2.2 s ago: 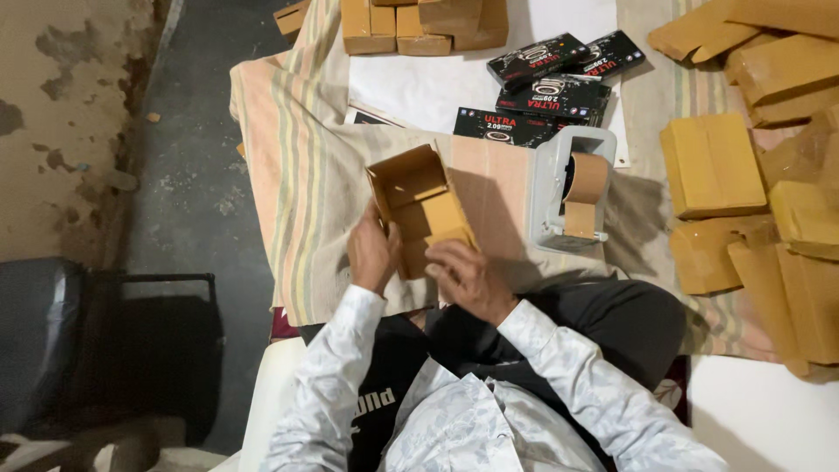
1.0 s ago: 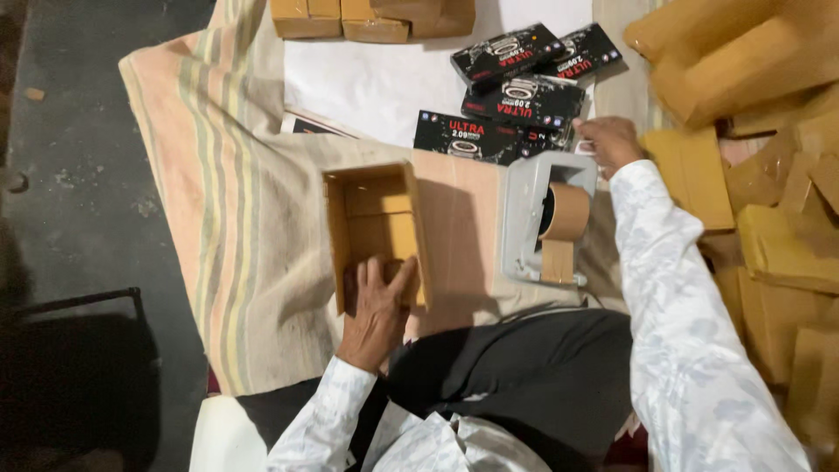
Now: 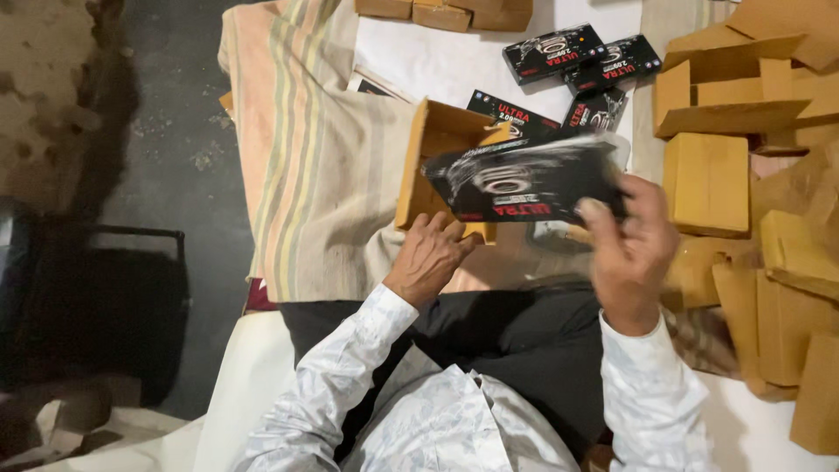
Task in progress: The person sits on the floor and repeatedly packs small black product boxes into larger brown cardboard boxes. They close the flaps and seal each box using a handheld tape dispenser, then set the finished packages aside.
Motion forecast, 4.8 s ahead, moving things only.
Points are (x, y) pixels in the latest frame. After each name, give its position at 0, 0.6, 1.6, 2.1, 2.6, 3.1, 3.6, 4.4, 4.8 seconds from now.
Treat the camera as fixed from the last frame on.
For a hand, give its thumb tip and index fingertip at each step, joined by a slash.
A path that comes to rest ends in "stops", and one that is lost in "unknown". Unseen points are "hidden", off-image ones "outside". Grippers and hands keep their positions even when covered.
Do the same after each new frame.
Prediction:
brown cardboard box: (446, 170) (463, 174) (458, 187) (456, 190) (422, 180) (481, 184) (480, 176) (492, 195) (494, 178)
black ULTRA product box: (527, 181) (453, 181) (472, 197) (470, 208) (450, 193) (504, 198) (501, 186) (529, 190) (529, 190)
left hand: (457, 249)/(472, 239) (452, 266)/(461, 259) (423, 198)/(437, 163) (420, 216)/(421, 166) (409, 200)/(422, 167) (470, 187)/(499, 178) (478, 180)/(492, 165) (476, 198)/(474, 172) (452, 175)/(471, 126)
right hand: (591, 199)/(610, 176) (491, 152)/(494, 127) (511, 241)/(496, 227) (516, 231)/(516, 197) (499, 224)/(526, 180) (531, 213)/(545, 189) (534, 217)/(546, 186) (535, 225)/(556, 189) (523, 226)/(533, 184)

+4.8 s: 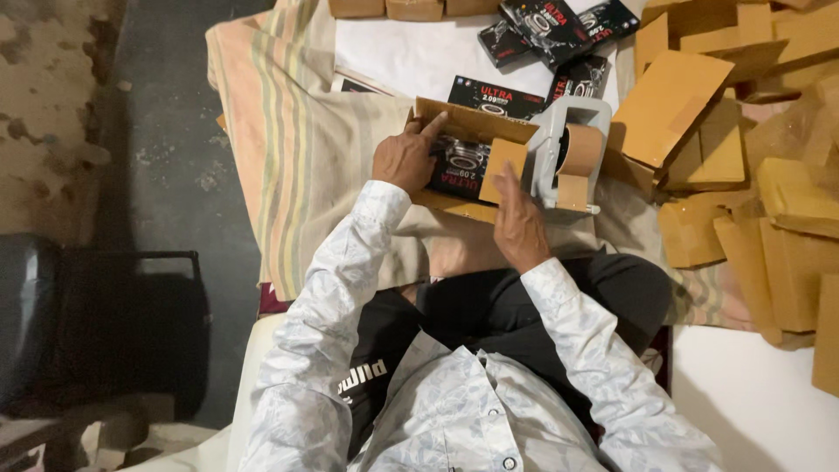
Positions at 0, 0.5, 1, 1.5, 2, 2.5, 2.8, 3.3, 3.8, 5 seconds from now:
brown cardboard box: (469, 160) (465, 156) (477, 158) (466, 171) (462, 175) (465, 176) (464, 176) (462, 175) (458, 170) (471, 177)
strip of brown tape: hidden hidden hidden hidden (561, 204) (577, 198) (572, 237) (563, 248) (529, 251) (483, 178)
left hand: (429, 161)/(442, 110) (466, 173)/(444, 141) (482, 144)/(467, 103) (477, 228)/(498, 158) (488, 228)/(534, 171) (493, 229)/(546, 181) (494, 230)/(546, 182) (493, 228)/(544, 182) (497, 229)/(526, 159) (481, 226)/(452, 160)
right hand: (504, 205)/(508, 162) (489, 172)/(500, 142) (490, 201)/(497, 171) (516, 247)/(522, 231) (578, 197)/(570, 203) (583, 190)/(586, 201) (578, 233)/(569, 242) (567, 248)/(555, 252) (531, 253)/(523, 256) (476, 175)/(501, 178)

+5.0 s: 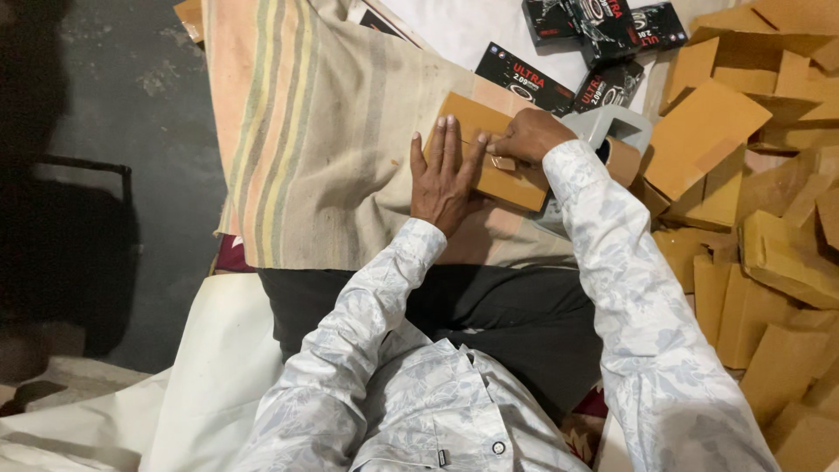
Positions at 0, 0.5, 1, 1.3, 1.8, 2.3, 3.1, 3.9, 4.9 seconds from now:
brown cardboard box: (490, 152) (493, 150) (496, 146) (509, 148) (500, 146) (494, 138) (484, 166) (490, 216) (492, 177)
strip of brown tape: (499, 155) (504, 152) hidden hidden hidden hidden hidden hidden (493, 176)
left hand: (489, 207)/(482, 132) (490, 204)/(482, 130) (488, 195)/(471, 131) (480, 184)/(465, 131) (491, 156)/(491, 111) (499, 121)/(459, 106) (460, 165)/(432, 178) (504, 165)/(492, 143) (458, 138)/(423, 122)
right hand: (493, 150)/(516, 158) (510, 128)/(548, 153) (481, 107)/(503, 85) (466, 100)/(491, 74) (511, 135)/(545, 101) (500, 137)/(528, 97) (469, 121)/(512, 80) (469, 217)/(505, 170) (546, 204)/(560, 184)

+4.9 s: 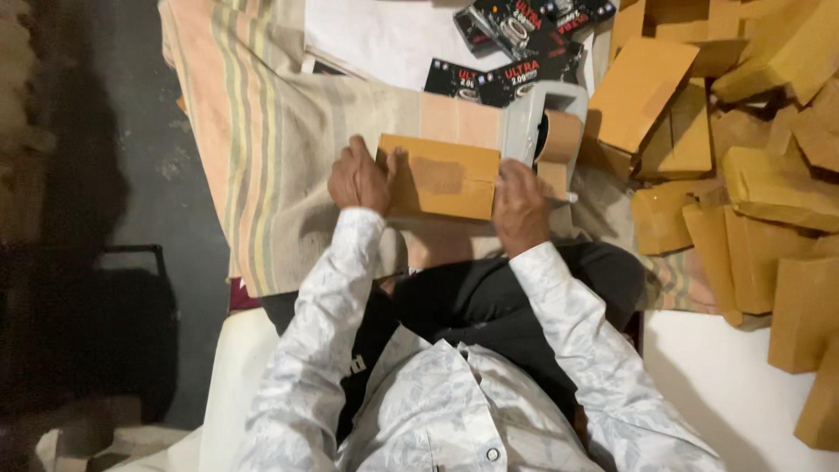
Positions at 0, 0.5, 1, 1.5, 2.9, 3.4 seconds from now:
left hand: (400, 149)/(366, 142) (422, 149)/(408, 151) (441, 142)/(431, 139) (427, 164)/(412, 129) (414, 222)/(443, 146) (408, 139)/(393, 112)
right hand: (496, 190)/(502, 168) (433, 164)/(445, 129) (446, 150)/(458, 129) (447, 135)/(459, 127) (457, 222)/(464, 151) (478, 152)/(490, 136)

